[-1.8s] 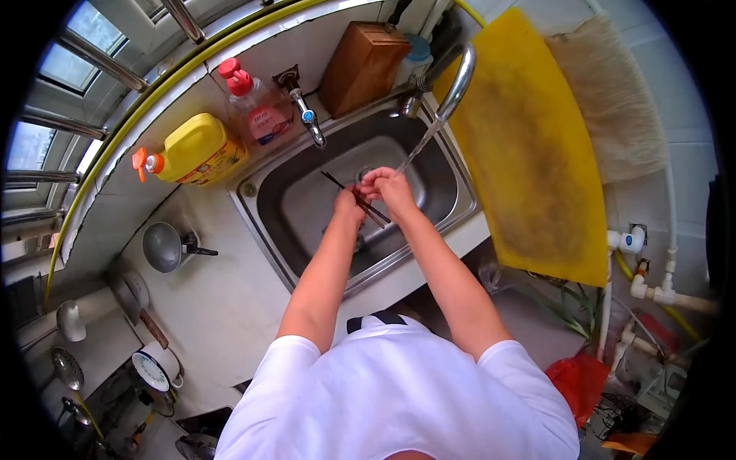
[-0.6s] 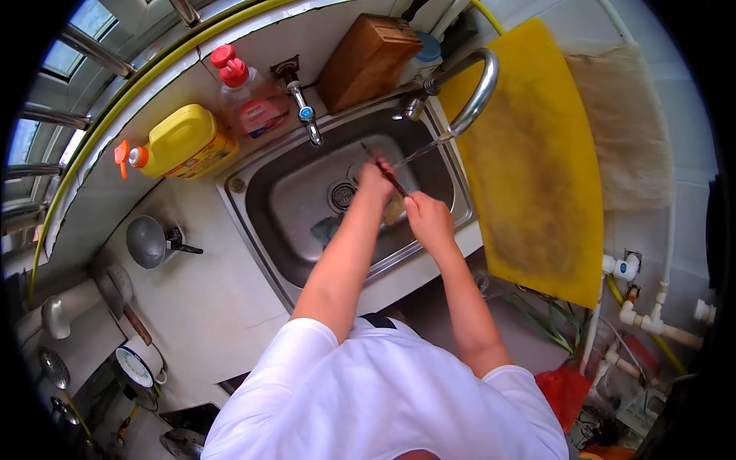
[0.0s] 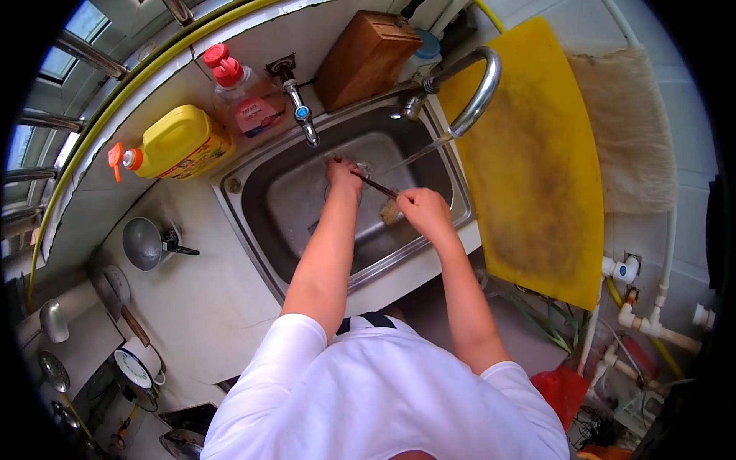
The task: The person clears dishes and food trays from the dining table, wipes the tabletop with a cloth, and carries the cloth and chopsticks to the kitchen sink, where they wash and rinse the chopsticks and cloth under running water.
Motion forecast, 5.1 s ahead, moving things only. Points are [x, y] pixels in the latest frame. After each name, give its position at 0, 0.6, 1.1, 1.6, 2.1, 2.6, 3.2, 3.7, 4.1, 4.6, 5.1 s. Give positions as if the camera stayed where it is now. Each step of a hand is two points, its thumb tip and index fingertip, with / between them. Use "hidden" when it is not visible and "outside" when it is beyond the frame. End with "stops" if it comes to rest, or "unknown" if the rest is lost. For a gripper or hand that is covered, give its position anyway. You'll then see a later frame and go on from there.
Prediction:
pair of dark chopsticks: [373, 184] [366, 186] [409, 190] stops
dark green cloth: [315, 229] [329, 230] [322, 234] [315, 239] [315, 239] [352, 224] [381, 174] [391, 183] [379, 185] [392, 181] [385, 166]
left hand: [331, 159]/[339, 153] [345, 244]/[343, 226] [358, 157]/[365, 159] [384, 147]/[386, 148] [368, 146]/[374, 155] [352, 212]/[342, 202] [373, 154]/[374, 155] [392, 173]/[390, 165] [369, 191]/[367, 188] [382, 166]/[375, 168] [378, 173]/[385, 175]
right hand: [400, 199]/[402, 202] [384, 191]/[384, 187] [388, 167]/[386, 160] [373, 151]/[375, 152] [361, 172]/[357, 171] [386, 177]/[379, 173] [393, 169]/[386, 169] [393, 173]/[387, 172] [391, 174]/[383, 169] [392, 171]/[379, 175] [381, 161]/[367, 168]

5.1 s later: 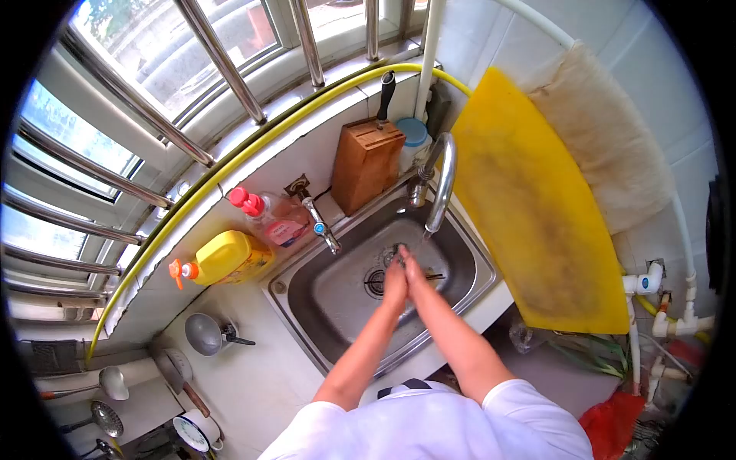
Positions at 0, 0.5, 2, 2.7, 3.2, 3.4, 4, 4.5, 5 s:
dark green cloth: [399, 256] [401, 252] [404, 264] [406, 272] [394, 268] [400, 268] [393, 267] [395, 262] [399, 261]
left hand: [400, 260]/[408, 260] [401, 261]/[408, 258] [368, 273]/[369, 269] [394, 265]/[394, 264] [367, 268]/[361, 263] [386, 283]/[383, 276] [388, 278]/[384, 255] [422, 271]/[410, 279] [404, 257]/[401, 263]
right hand: [402, 248]/[392, 256] [400, 251]/[394, 254] [435, 241]/[430, 240] [411, 262]/[405, 250] [423, 276]/[424, 264] [410, 272]/[413, 251] [403, 254]/[406, 247] [407, 250]/[394, 252] [407, 259]/[395, 259]

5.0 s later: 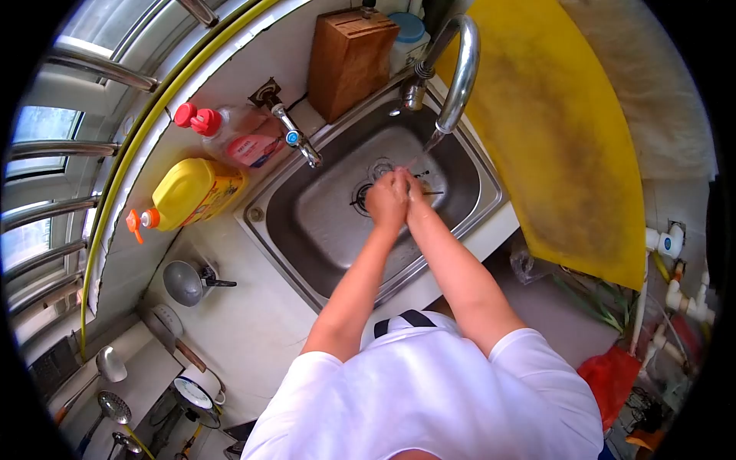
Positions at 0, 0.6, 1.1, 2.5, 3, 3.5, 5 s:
dark green cloth: [393, 175] [396, 172] [386, 176] [399, 180] [396, 176] [386, 193] [377, 225]
left hand: [399, 170]/[395, 177] [377, 187]/[367, 173] [399, 172]/[389, 176] [391, 188]/[395, 174] [392, 186]/[388, 169] [373, 193]/[369, 176] [384, 229]/[380, 225]
right hand: [400, 172]/[386, 172] [442, 156]/[439, 159] [397, 170]/[385, 173] [387, 137]/[381, 117] [409, 191]/[387, 161] [396, 179]/[377, 188] [382, 224]/[375, 215]

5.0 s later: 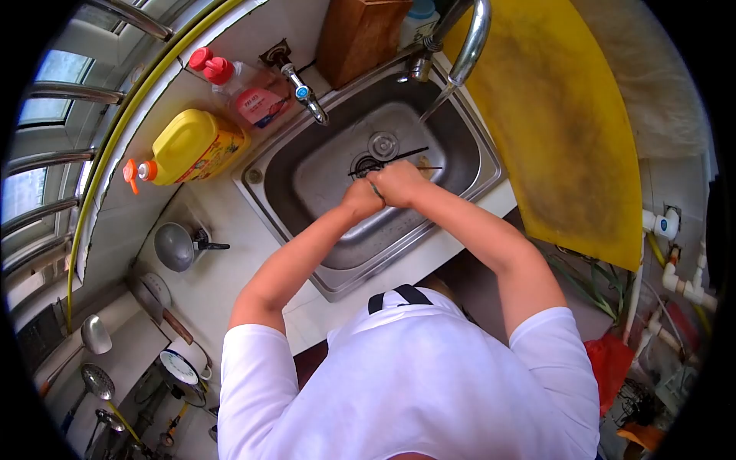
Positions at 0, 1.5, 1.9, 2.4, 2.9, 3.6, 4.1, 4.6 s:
pair of dark chopsticks: [392, 162] [385, 144] [392, 152] [377, 126] [373, 154] [343, 210] [350, 223] [335, 240]
dark green cloth: [377, 191] [275, 274] [275, 274] [275, 274] [275, 274] [275, 274] [275, 274] [284, 275]
left hand: [384, 196]/[380, 193] [376, 134]/[392, 139] [358, 116]/[361, 120] [368, 120]/[370, 119] [364, 145]/[373, 140] [320, 180]/[332, 179] [342, 251]/[334, 230] [289, 295]/[273, 285]
right hand: [382, 189]/[376, 181] [408, 164]/[408, 152] [424, 179]/[417, 164] [390, 130]/[388, 122] [394, 101]/[393, 73] [368, 240]/[375, 242] [386, 261]/[385, 264] [384, 254]/[386, 249]

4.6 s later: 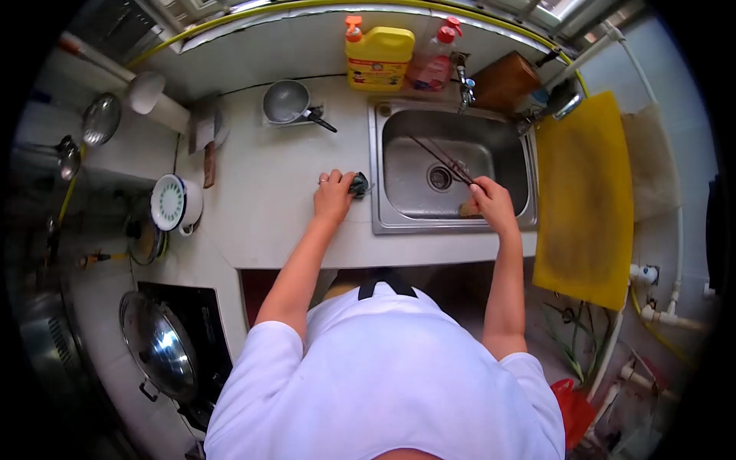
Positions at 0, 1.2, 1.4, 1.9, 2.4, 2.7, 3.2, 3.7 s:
pair of dark chopsticks: [446, 162] [219, 257] [206, 262] [188, 362] outside outside outside outside
dark green cloth: [355, 185] [288, 298] [244, 338] [220, 407] [257, 453] outside outside outside
left hand: [356, 197]/[353, 178] [264, 304]/[267, 290] [217, 352]/[223, 342] [206, 434]/[203, 420] outside outside outside outside
right hand: [474, 187]/[472, 189] [249, 271]/[258, 282] [236, 272]/[246, 279] [200, 359]/[211, 358] outside outside outside outside

